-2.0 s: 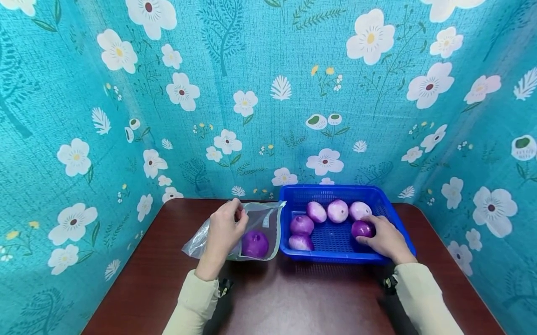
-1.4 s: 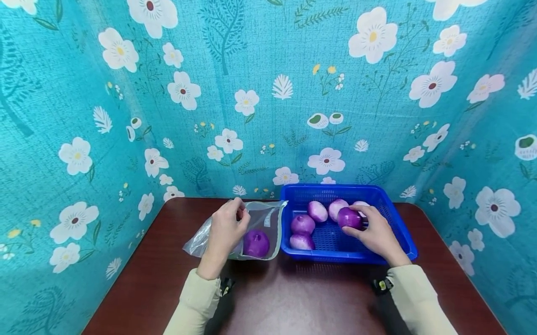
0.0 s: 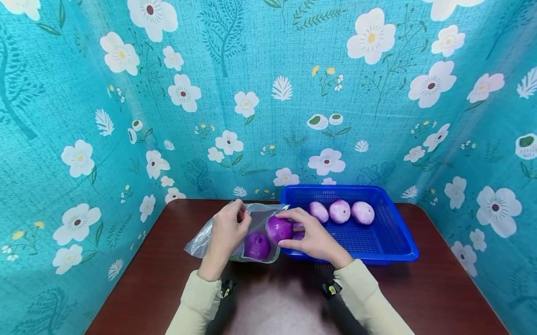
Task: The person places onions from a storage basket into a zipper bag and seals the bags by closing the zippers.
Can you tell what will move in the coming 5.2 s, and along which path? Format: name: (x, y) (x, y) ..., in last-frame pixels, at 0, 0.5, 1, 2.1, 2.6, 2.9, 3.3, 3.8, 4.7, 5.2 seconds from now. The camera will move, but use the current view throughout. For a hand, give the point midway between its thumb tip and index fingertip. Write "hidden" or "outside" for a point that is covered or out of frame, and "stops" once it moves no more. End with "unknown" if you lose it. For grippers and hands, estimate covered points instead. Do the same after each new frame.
dark purple onion: (279, 229) (268, 229) (271, 225) (258, 248) stops
right hand: (281, 230) (269, 231) (272, 226) (273, 229) (288, 219) (315, 196) (338, 186) (339, 196) (337, 213) (337, 210)

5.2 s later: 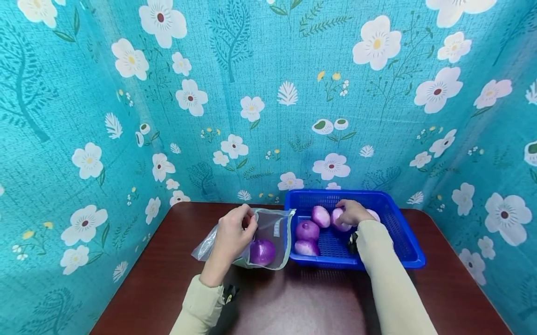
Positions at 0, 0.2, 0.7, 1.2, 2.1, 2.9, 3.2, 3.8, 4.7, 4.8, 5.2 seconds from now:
pale purple onion: (341, 220) (342, 215) (338, 205) (328, 207) (309, 219) (290, 234) (287, 237) (282, 240) (273, 235) stops
right hand: (342, 215) (342, 211) (341, 201) (331, 203) (312, 215) (292, 233) (289, 235) (280, 240) (276, 235) stops

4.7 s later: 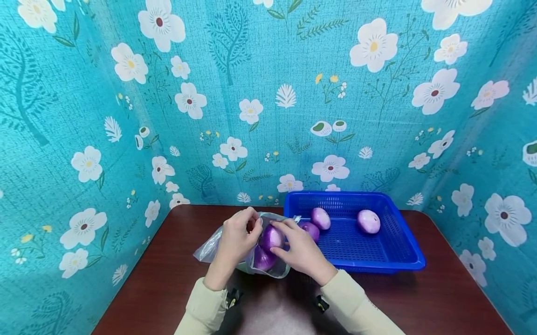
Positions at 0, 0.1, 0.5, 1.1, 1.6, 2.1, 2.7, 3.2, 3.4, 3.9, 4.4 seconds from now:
right hand: (275, 236) (276, 236) (277, 237) (278, 240) (307, 214) (342, 197) (327, 206) (323, 212) (322, 214) (323, 214) (326, 206)

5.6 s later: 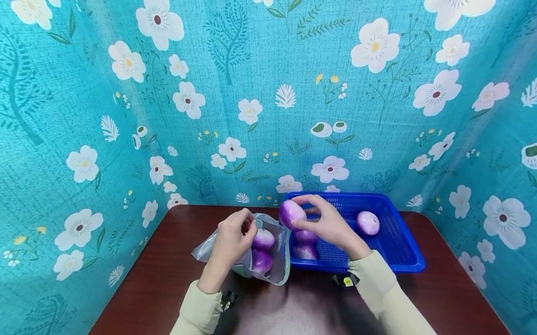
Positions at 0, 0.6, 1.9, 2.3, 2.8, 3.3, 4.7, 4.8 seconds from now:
pale purple onion: (293, 215) (282, 235) (272, 249) (270, 246) stops
right hand: (297, 213) (285, 233) (271, 250) (270, 247) (271, 240) (271, 242) (276, 243) (278, 241)

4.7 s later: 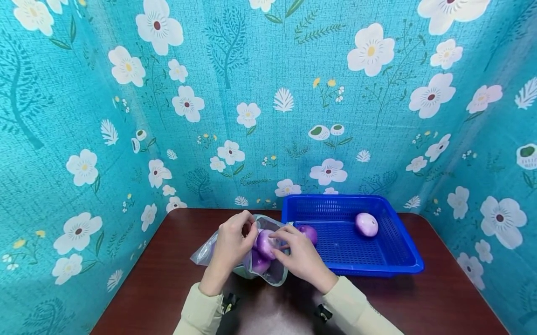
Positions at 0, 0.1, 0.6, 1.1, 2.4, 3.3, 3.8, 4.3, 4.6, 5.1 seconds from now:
purple and white onion: hidden hidden (304, 254) (302, 252) (303, 248) (301, 245) (296, 231) (277, 244) (274, 245) (268, 241)
right hand: (275, 245) (277, 243) (303, 224) (301, 245) (304, 242) (304, 239) (302, 226) (281, 240) (280, 241) (273, 242)

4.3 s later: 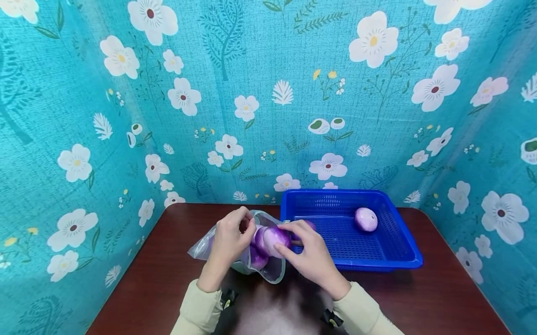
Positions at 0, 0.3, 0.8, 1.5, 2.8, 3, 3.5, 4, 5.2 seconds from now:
purple and white onion: (276, 241) (274, 242) (267, 238) (257, 253) (262, 262) stops
right hand: (280, 237) (279, 238) (272, 238) (264, 252) (274, 250) (278, 243) (298, 225) stops

